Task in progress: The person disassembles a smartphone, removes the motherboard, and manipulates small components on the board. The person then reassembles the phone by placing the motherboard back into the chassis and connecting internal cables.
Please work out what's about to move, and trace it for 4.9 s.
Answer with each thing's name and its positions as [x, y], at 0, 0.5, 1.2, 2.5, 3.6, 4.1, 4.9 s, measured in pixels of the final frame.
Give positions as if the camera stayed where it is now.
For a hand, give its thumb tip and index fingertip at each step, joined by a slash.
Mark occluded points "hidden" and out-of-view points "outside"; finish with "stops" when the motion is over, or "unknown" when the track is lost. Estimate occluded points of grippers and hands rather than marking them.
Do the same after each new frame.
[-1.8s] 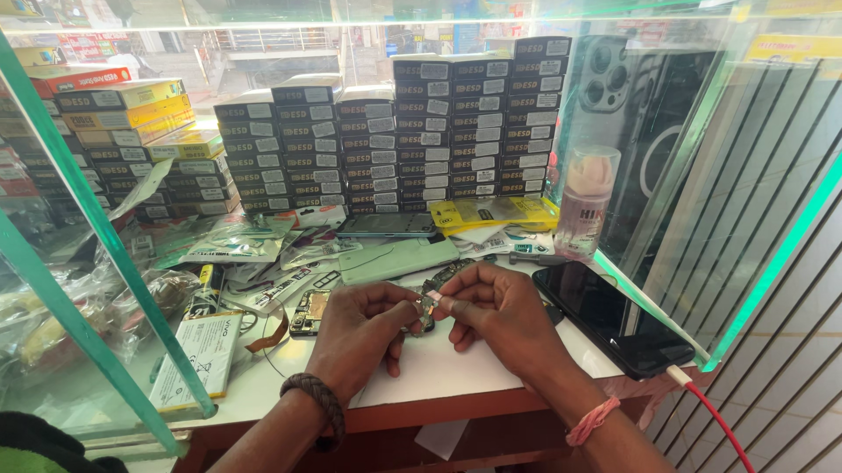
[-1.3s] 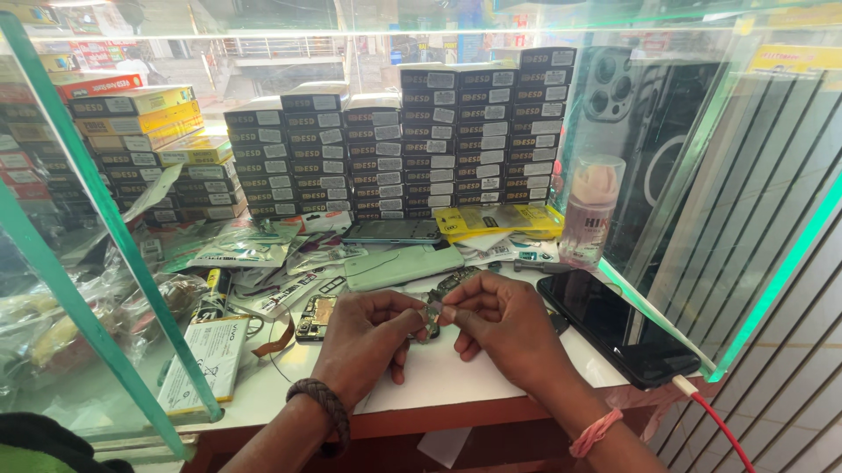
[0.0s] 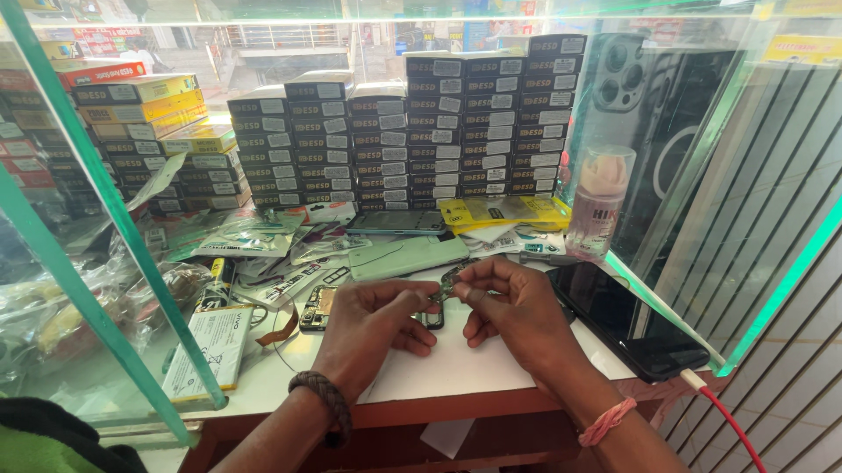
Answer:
left hand: [421, 294]/[436, 288] [421, 301]/[427, 293] [422, 302]/[428, 295] [416, 308]/[418, 278] [427, 298]/[436, 292] [424, 312]/[437, 285] [421, 308]/[436, 287]
right hand: [458, 291]/[457, 285] [447, 309]/[449, 307] [450, 308]/[449, 303] [454, 309]/[454, 303] [452, 302]/[454, 299] [452, 300]/[449, 291] [451, 300]/[446, 293]

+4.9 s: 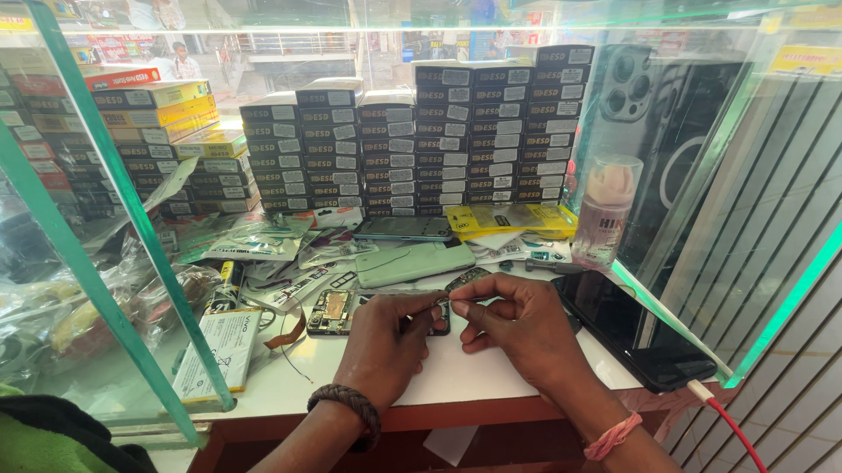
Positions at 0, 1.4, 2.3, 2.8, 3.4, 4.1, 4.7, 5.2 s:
right hand: [459, 309]/[454, 302] [468, 297]/[464, 287] [456, 315]/[454, 307] [461, 311]/[460, 305] [459, 310]/[458, 301] [457, 315]/[454, 306] [464, 305]/[461, 301] [465, 308]/[458, 298]

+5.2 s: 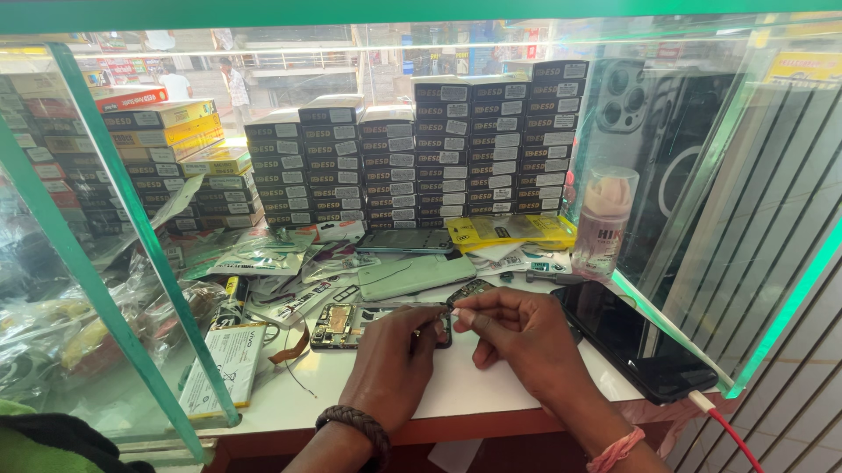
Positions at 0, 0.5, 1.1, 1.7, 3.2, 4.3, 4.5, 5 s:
left hand: [431, 327]/[441, 321] [426, 332]/[447, 292] [430, 326]/[446, 310] [428, 325]/[447, 308] [435, 322]/[437, 321] stops
right hand: [466, 319]/[458, 309] [459, 323]/[454, 314] [457, 325]/[453, 319] [449, 335]/[453, 330] [455, 326]/[462, 324] stops

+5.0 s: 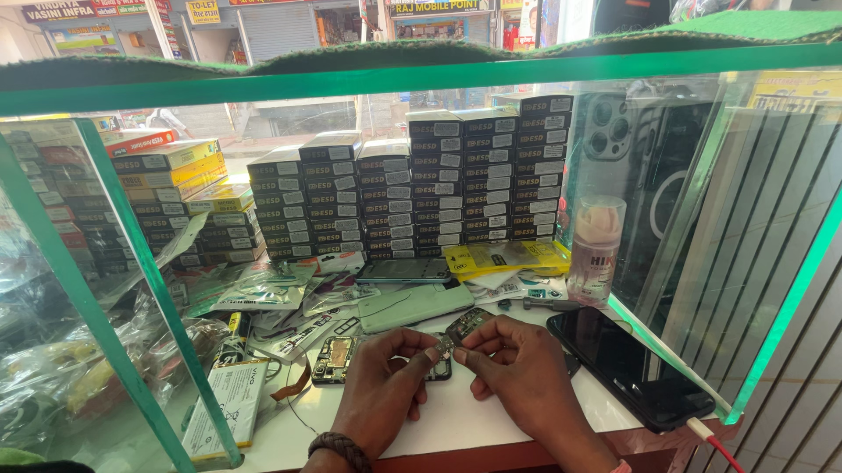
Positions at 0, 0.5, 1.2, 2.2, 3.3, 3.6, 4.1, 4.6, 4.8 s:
right hand: [459, 357]/[467, 353] [458, 358]/[465, 354] [456, 363]/[464, 355] [451, 370]/[457, 358] [449, 358]/[455, 343] [457, 355]/[460, 329] [450, 364]/[447, 342] stops

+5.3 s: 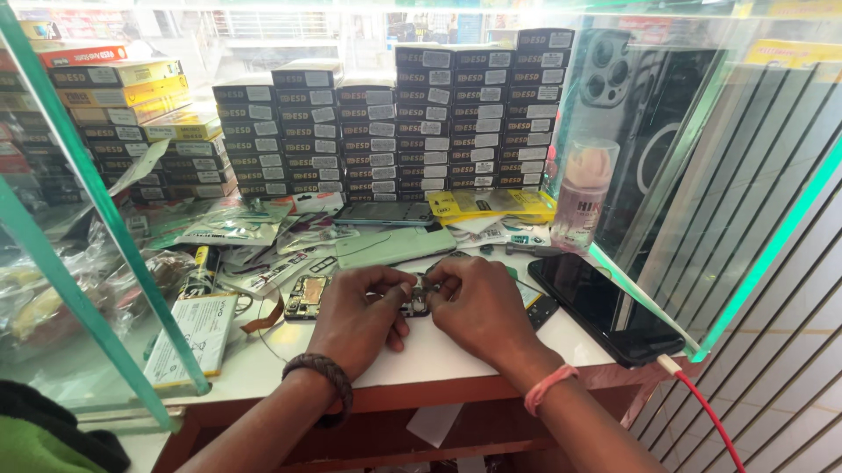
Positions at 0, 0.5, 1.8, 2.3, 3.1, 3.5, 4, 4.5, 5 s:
small circuit board: [420, 285] [418, 302] [393, 262] [350, 346] [329, 361] stops
open smartphone chassis: [357, 297] [357, 297] [357, 297] [357, 297] [359, 299] [374, 273] [378, 277] [399, 293] [403, 286]
left hand: [405, 287]/[415, 288] [403, 292]/[414, 290] [368, 264]/[375, 256] [346, 309]/[330, 320] [334, 320]/[342, 316] [341, 287]/[350, 277] [321, 267]/[332, 260] [368, 308]/[376, 302] [368, 326]/[376, 272]
right hand: [431, 297]/[433, 283] [427, 298]/[423, 285] [435, 282]/[442, 273] [441, 272]/[446, 257] [442, 302]/[444, 280] [414, 293]/[412, 280] [406, 307]/[410, 286] [423, 324]/[420, 254] [418, 328]/[420, 253]

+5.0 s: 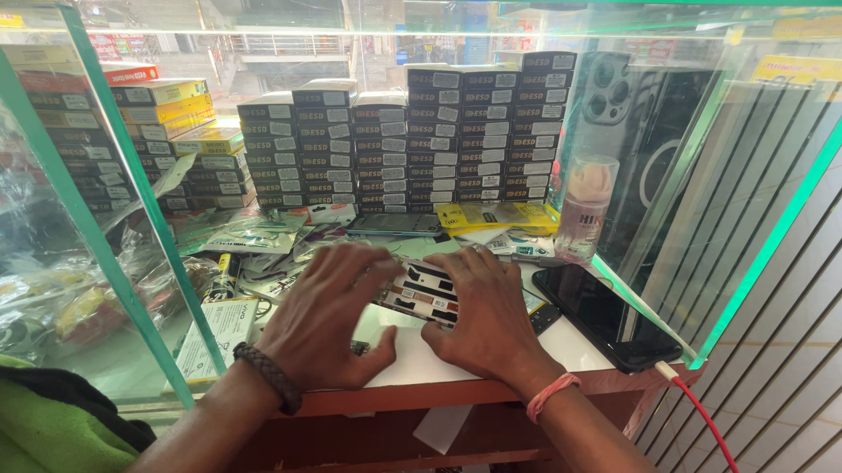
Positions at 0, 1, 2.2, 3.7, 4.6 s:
left hand: [383, 326]/[390, 276] [379, 300]/[382, 288] [386, 300]/[380, 290] [388, 303]/[382, 292] [396, 308]/[391, 297]
right hand: [428, 331]/[430, 260] [422, 331]/[425, 255] [420, 333]/[424, 258] [422, 334]/[423, 258] [449, 294]/[442, 260]

